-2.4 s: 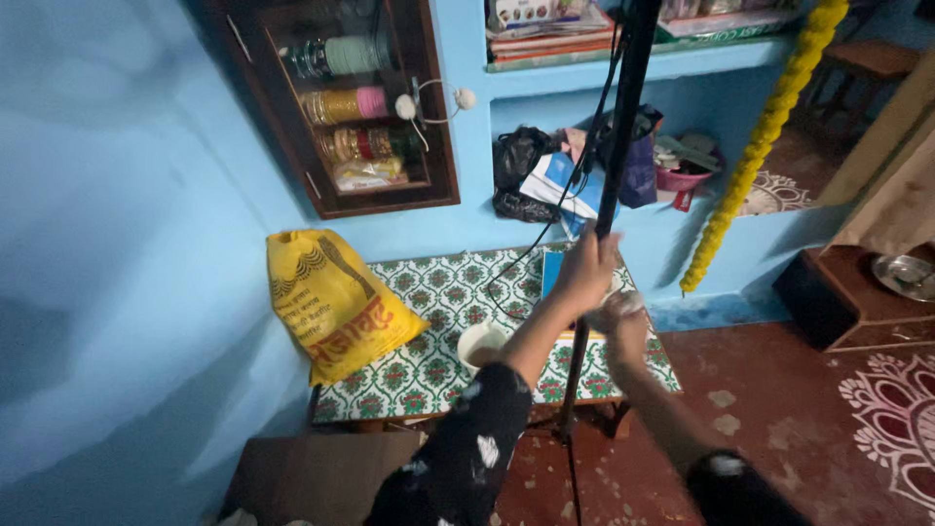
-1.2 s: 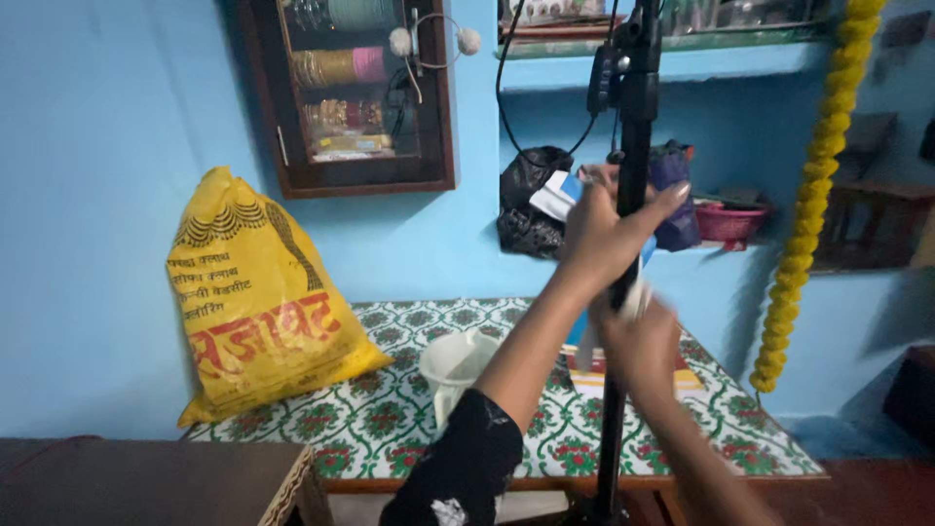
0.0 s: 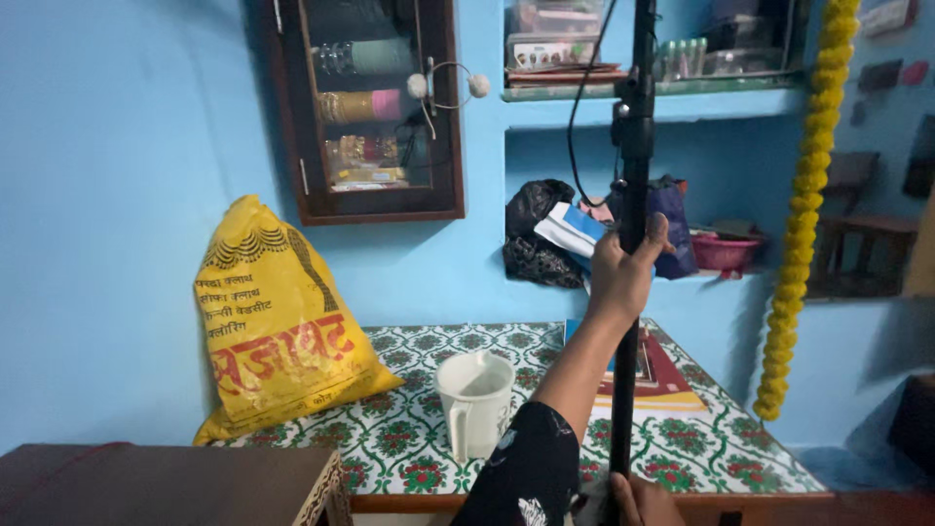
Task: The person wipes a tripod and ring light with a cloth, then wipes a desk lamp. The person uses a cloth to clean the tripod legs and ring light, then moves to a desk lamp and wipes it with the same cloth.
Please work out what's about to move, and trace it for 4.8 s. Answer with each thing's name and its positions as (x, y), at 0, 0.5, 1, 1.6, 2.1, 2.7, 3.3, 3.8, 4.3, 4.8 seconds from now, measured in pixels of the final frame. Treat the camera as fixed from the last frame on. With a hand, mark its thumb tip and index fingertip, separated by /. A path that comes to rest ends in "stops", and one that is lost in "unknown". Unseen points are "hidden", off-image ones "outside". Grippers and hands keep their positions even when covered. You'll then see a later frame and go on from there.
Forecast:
small off-white rag: hidden (667, 191) (579, 218) (578, 342) (578, 435) (626, 468) outside outside outside outside
left hand: (664, 219)/(666, 247) (615, 223)/(594, 216) (587, 225)/(596, 216) (641, 352)/(616, 313) (585, 454)/(590, 445) (625, 474)/(609, 436) (672, 518)/(618, 465) outside/(627, 470) outside/(633, 466) outside/(633, 478)
right hand: (605, 468)/(617, 474) (691, 174)/(687, 177) (644, 157)/(652, 169) (605, 281)/(626, 259) (607, 440)/(634, 412) (621, 486)/(641, 449) outside outside outside outside

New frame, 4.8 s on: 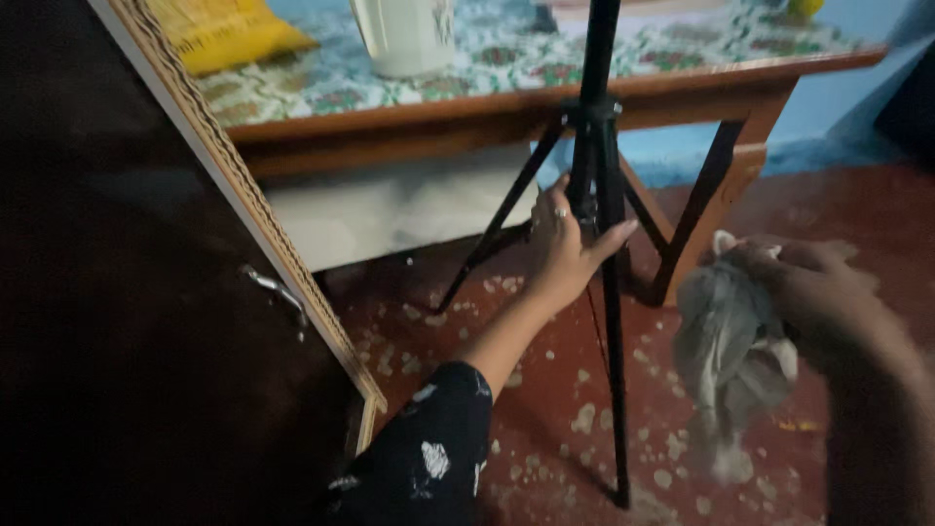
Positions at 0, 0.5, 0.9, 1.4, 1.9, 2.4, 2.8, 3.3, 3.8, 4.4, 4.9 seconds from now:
small off-white rag: (730, 343) (567, 324) (584, 341) (622, 361) (609, 380) (602, 470) (695, 443) (552, 195) (468, 268) (429, 91) (488, 169)
left hand: (633, 232)/(567, 173) (569, 280)/(569, 238) (591, 236)/(558, 193) (640, 266)/(575, 224) (643, 280)/(601, 251) (637, 288)/(600, 254) (598, 351)/(582, 294) (479, 178)/(481, 192) (460, 205)/(501, 266) (484, 135)/(464, 85) (493, 146)/(492, 156)
right hand: (732, 242)/(722, 264) (598, 254)/(614, 259) (589, 315)/(622, 288) (606, 356)/(645, 326) (607, 375)/(624, 351) (620, 467)/(631, 466) (640, 362)/(648, 344) (556, 250)/(521, 217) (500, 264)/(478, 239) (480, 106)/(525, 36) (507, 74)/(531, 80)

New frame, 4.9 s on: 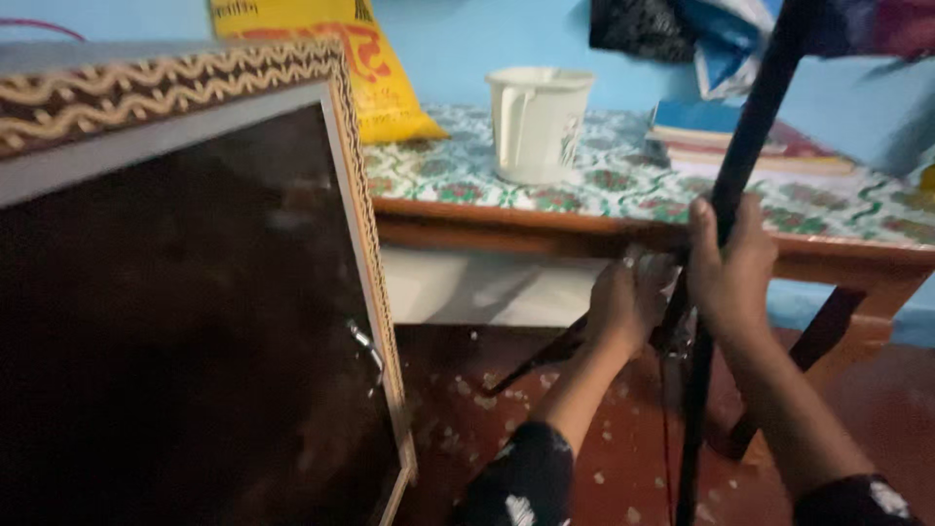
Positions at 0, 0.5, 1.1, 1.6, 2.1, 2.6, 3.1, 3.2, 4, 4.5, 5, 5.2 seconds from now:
small off-white rag: (650, 275) (579, 335) (526, 328) (496, 324) (543, 276) (505, 338) (520, 371) (512, 377) (613, 398) (703, 366) (779, 300) (785, 252)
left hand: (663, 257)/(653, 263) (598, 324)/(595, 340) (532, 354)/(545, 344) (490, 312)/(500, 306) (494, 243)/(512, 248) (496, 303)/(503, 315) (543, 359)/(551, 362) (541, 358)/(550, 360) (593, 328)/(614, 335) (614, 275)/(698, 298) (714, 276)/(657, 274) (730, 277)/(665, 270)
right hand: (699, 204)/(715, 210) (665, 252)/(715, 196) (581, 345)/(586, 327) (578, 347)/(589, 330) (567, 342)/(557, 312) (543, 335)/(542, 313) (562, 356)/(572, 325) (557, 362)/(565, 331) (600, 362)/(602, 357) (675, 345)/(695, 287) (837, 272)/(806, 262) (793, 274)/(778, 269)

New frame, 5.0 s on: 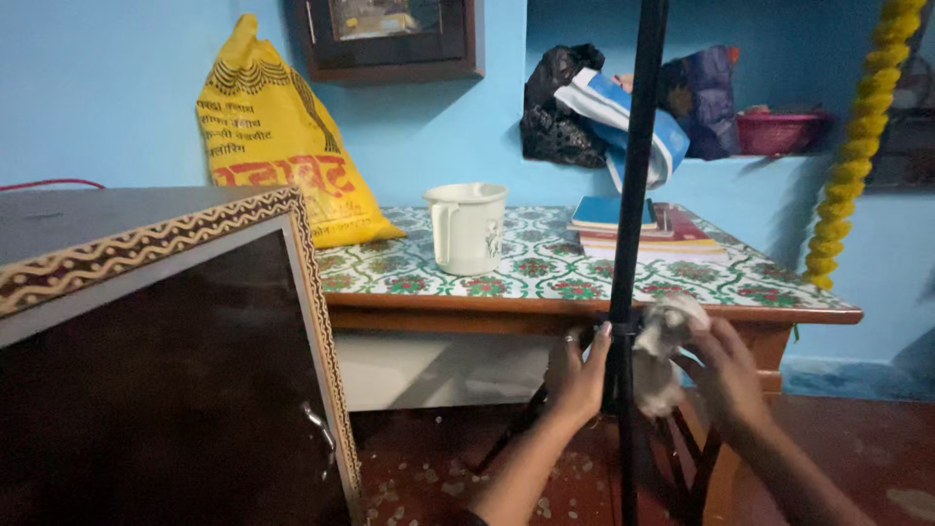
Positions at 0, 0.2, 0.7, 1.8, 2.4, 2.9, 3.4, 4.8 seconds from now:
small off-white rag: (662, 348) (660, 311) (656, 340) (686, 432) (747, 383) (667, 456) (698, 460) outside
left hand: (608, 331)/(578, 332) (619, 331)/(583, 329) (634, 355)/(594, 325) (590, 390)/(551, 360) (598, 397)/(562, 373) (580, 388)/(545, 365) (586, 390)/(552, 366) (549, 411)/(548, 380)
right hand: (694, 324)/(679, 318) (665, 327)/(659, 324) (647, 363)/(654, 349) (683, 418)/(693, 407) (791, 379)/(791, 373) (661, 440)/(673, 419) (697, 437)/(712, 425) outside/(620, 511)

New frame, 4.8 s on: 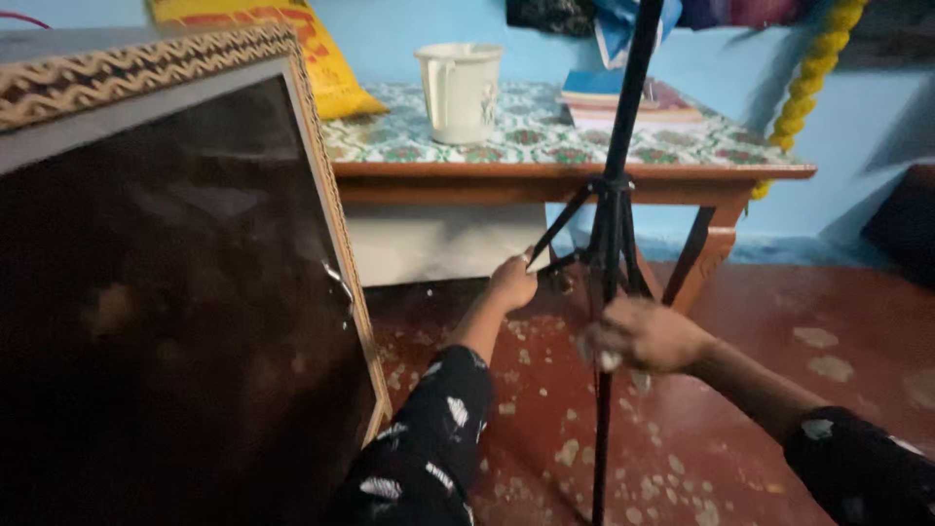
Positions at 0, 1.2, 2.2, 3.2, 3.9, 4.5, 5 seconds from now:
small off-white rag: (611, 351) (519, 290) (596, 304) (655, 74) outside outside hidden
left hand: (532, 273)/(530, 249) (454, 259)/(464, 270) (509, 235)/(514, 239) (627, 85)/(634, 79) outside unknown
right hand: (618, 353)/(594, 333) (495, 315)/(488, 293) (607, 316)/(586, 290) (665, 44)/(690, 35) outside unknown

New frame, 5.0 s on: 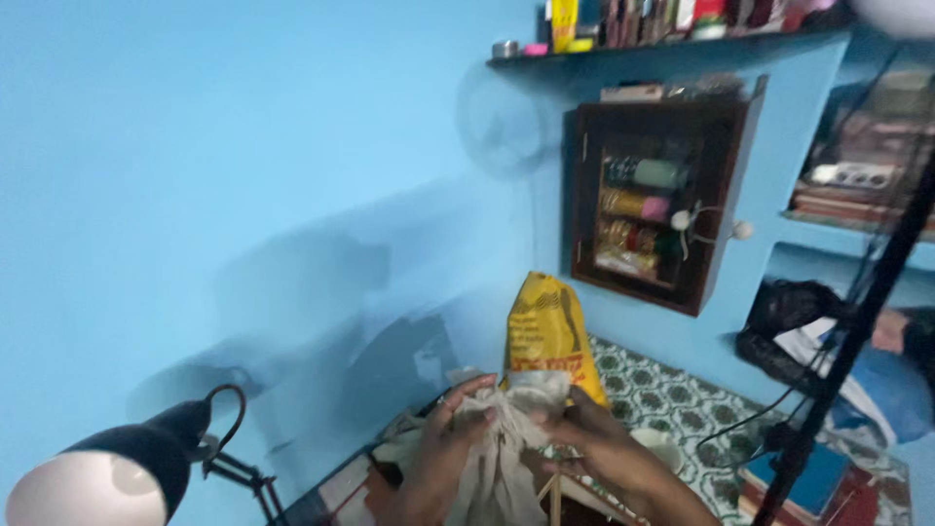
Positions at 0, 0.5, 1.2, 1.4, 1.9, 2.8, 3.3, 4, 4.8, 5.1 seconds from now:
small off-white rag: (504, 438) (510, 462) (514, 454) (523, 445) (649, 422) (661, 465) (661, 465) hidden hidden hidden
large beige cloth: (399, 441) (411, 487) (417, 453) (428, 405) (520, 351) (559, 348) (590, 318) (778, 131) hidden outside
left hand: (494, 409)/(488, 383) (429, 464)/(444, 472) (403, 438)/(423, 437) (405, 384)/(427, 379) (489, 311)/(510, 306) (540, 309)/(552, 309) (592, 249)/(607, 254) (637, 24)/(627, 8) outside outside
right hand: (544, 410)/(554, 390) (512, 452)/(518, 441) (508, 448)/(510, 438) (527, 430)/(538, 416) (646, 403)/(659, 395) (658, 378)/(657, 377) (609, 324)/(635, 286) outside unknown

